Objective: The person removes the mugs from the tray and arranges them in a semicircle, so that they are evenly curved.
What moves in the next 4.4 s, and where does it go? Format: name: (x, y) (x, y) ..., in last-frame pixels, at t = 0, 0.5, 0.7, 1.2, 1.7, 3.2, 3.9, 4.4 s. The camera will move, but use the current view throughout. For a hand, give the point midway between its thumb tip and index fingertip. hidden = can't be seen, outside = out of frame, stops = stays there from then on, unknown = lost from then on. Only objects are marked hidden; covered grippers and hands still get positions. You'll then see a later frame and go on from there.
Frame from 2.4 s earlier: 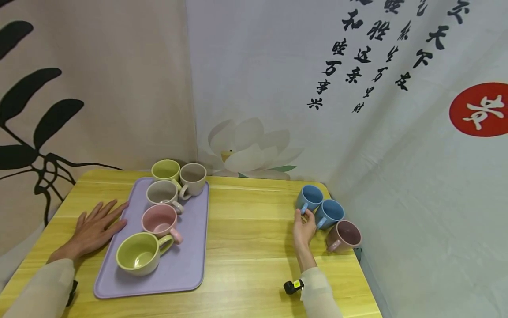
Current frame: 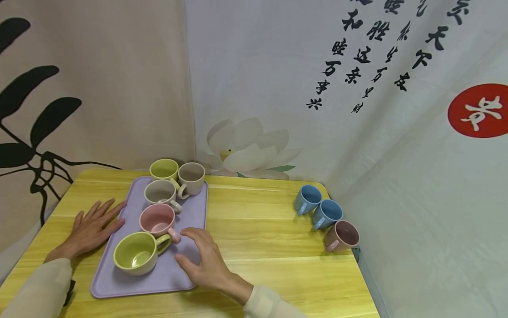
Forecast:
yellow-green mug: (136, 254) (136, 254) (136, 254) (136, 254) (138, 255) (138, 258) (152, 262) (179, 259)
right hand: (175, 244) (160, 249) (158, 247) (156, 246) (157, 252) (160, 269) (175, 274) (199, 271)

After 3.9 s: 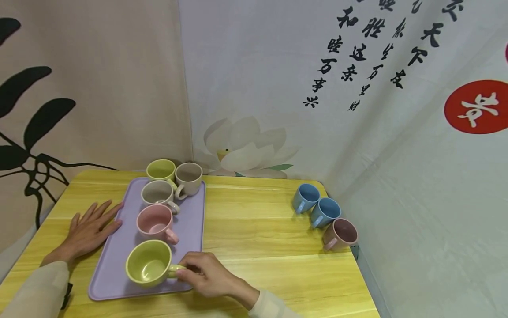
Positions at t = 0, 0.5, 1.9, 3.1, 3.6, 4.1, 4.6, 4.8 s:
yellow-green mug: (149, 263) (177, 259) (250, 205) (281, 193) (284, 191) stops
right hand: (173, 275) (197, 272) (253, 224) (278, 206) (279, 203) stops

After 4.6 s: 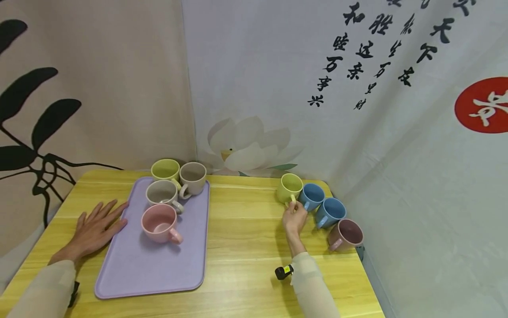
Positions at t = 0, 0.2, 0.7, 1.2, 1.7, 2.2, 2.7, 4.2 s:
right hand: (286, 202) (286, 201) (286, 200) (285, 199) (286, 199) (274, 201) (236, 208) (172, 238)

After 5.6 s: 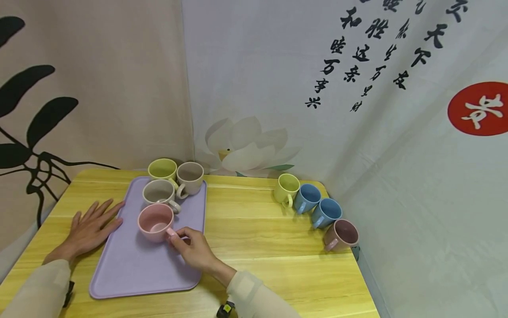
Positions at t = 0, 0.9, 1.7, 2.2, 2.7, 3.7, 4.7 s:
light pink mug: (156, 223) (158, 224) (175, 227) (190, 224) (213, 215) (253, 195) (265, 189)
right hand: (166, 238) (167, 241) (186, 245) (201, 241) (222, 232) (253, 212) (261, 202)

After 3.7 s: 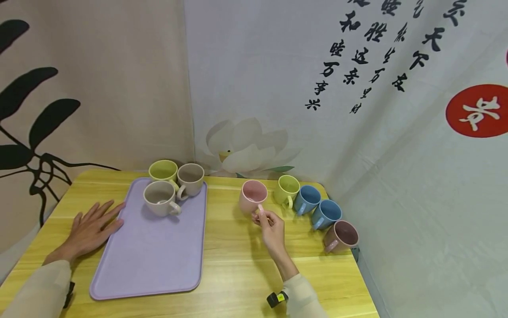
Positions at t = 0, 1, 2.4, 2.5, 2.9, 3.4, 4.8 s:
light pink mug: (253, 196) (266, 190) stops
right hand: (253, 213) (262, 203) (262, 201) (263, 201) (263, 201) (264, 200) (235, 201)

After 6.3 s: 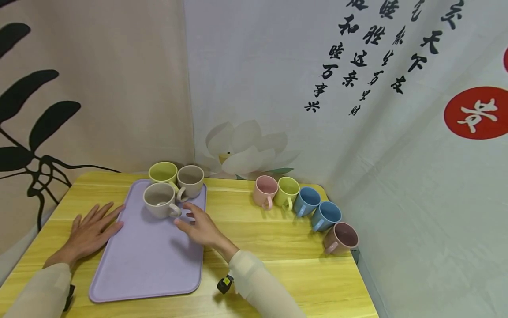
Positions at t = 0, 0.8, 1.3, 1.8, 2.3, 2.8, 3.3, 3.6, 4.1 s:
off-white mug: (160, 201) (161, 202) (163, 205) (163, 215) (176, 213) (198, 210) (224, 206) (238, 203) (246, 202)
right hand: (174, 212) (167, 215) (170, 220) (174, 229) (188, 227) (210, 224) (233, 219) (244, 216) (252, 214)

